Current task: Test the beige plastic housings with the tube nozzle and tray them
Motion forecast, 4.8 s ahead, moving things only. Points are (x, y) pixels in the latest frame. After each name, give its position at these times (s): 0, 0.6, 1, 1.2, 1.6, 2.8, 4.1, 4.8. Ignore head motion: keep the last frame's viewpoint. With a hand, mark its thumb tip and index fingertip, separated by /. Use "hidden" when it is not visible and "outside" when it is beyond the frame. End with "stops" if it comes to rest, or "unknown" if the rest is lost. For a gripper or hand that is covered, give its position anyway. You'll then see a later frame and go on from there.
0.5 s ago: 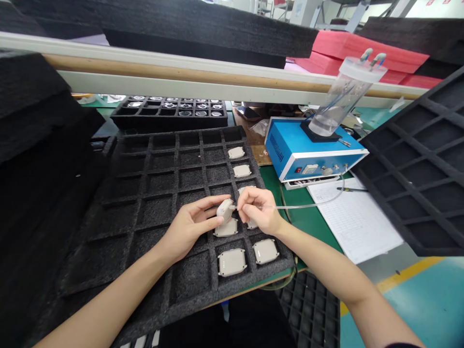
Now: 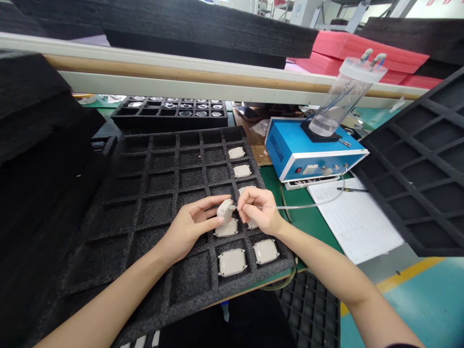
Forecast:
beige plastic housing: (225, 211) (217, 193) (223, 199) (225, 201) (221, 197) stops
clear tube with nozzle: (279, 207) (288, 202) (286, 204) (284, 206) (285, 207) (282, 210) (274, 211) (273, 211)
left hand: (228, 218)/(230, 198) (220, 189)/(217, 190) (225, 195)/(225, 195) (220, 205)/(224, 197) unknown
right hand: (242, 209)/(241, 211) (254, 191)/(253, 194) (252, 196)/(251, 199) (249, 199)/(248, 201) (246, 201)/(248, 201) (244, 207)/(243, 209) (237, 206)/(241, 212) (239, 207)/(241, 212)

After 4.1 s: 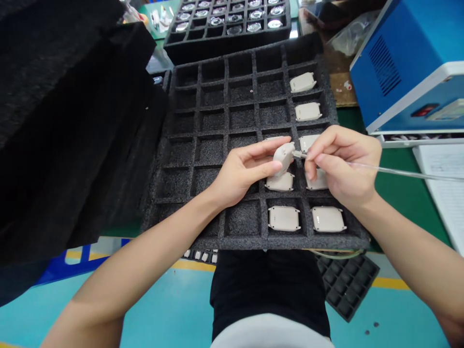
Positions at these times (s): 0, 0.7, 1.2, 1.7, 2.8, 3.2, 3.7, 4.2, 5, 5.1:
right hand: (308, 153)/(311, 162) (310, 155)/(312, 163) (309, 156)/(310, 162) (312, 157)/(312, 163) stops

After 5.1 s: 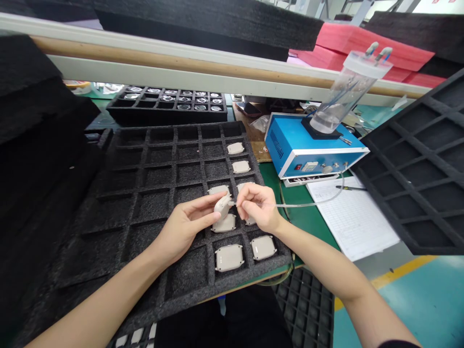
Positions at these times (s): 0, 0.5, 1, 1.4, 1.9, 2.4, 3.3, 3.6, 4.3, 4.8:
beige plastic housing: (223, 207) (223, 207) (223, 207) (223, 208) (222, 208) (218, 167) (218, 173) stops
left hand: (224, 213)/(227, 193) (224, 213)/(226, 193) (225, 212)/(227, 193) (225, 212)/(227, 193) (225, 213)/(226, 193) (219, 162)/(216, 165) unknown

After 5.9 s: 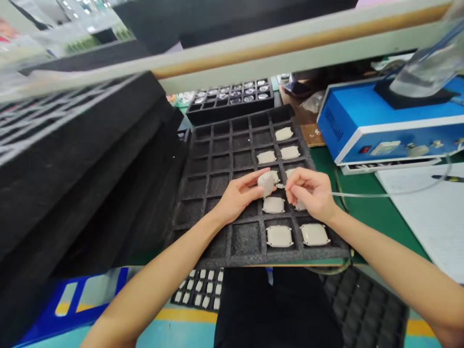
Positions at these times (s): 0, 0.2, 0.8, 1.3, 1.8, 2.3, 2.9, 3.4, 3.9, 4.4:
clear tube with nozzle: (334, 193) (330, 193) (324, 193) (323, 193) (335, 192) stops
left hand: (265, 190)/(269, 170) (270, 195)/(274, 174) stops

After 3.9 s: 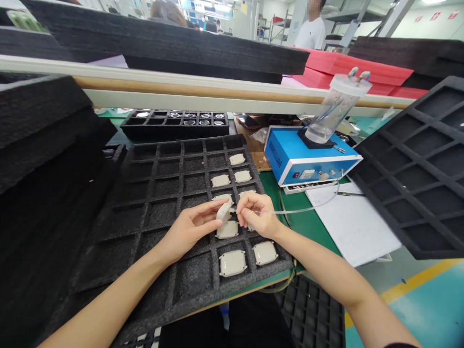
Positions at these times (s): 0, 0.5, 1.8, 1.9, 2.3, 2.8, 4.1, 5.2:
beige plastic housing: (224, 212) (224, 212) (224, 212) (224, 212) (224, 212) (223, 212) (220, 166) (216, 166)
left hand: (225, 222)/(229, 200) (225, 221)/(229, 200) (225, 222)/(228, 201) (225, 223)/(228, 201) (225, 222)/(229, 201) (225, 222)/(229, 201) (222, 161)/(225, 157) unknown

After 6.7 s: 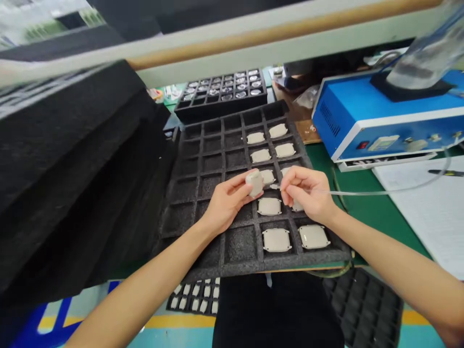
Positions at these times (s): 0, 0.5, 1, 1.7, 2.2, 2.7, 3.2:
beige plastic housing: (254, 183) (247, 193) (256, 196) (253, 189) (260, 191) stops
clear tube with nozzle: (333, 192) (325, 190) (325, 189) (325, 189) (320, 191) stops
left hand: (253, 185)/(256, 172) (252, 185)/(258, 178) (270, 208)/(265, 189) (256, 188)/(261, 173) (268, 205)/(268, 180) stops
right hand: (285, 190)/(284, 193) (282, 187)/(281, 192) (281, 185)/(282, 191) (281, 187)/(281, 191) (277, 191)/(281, 196) (272, 190)/(280, 196) (273, 190)/(280, 196)

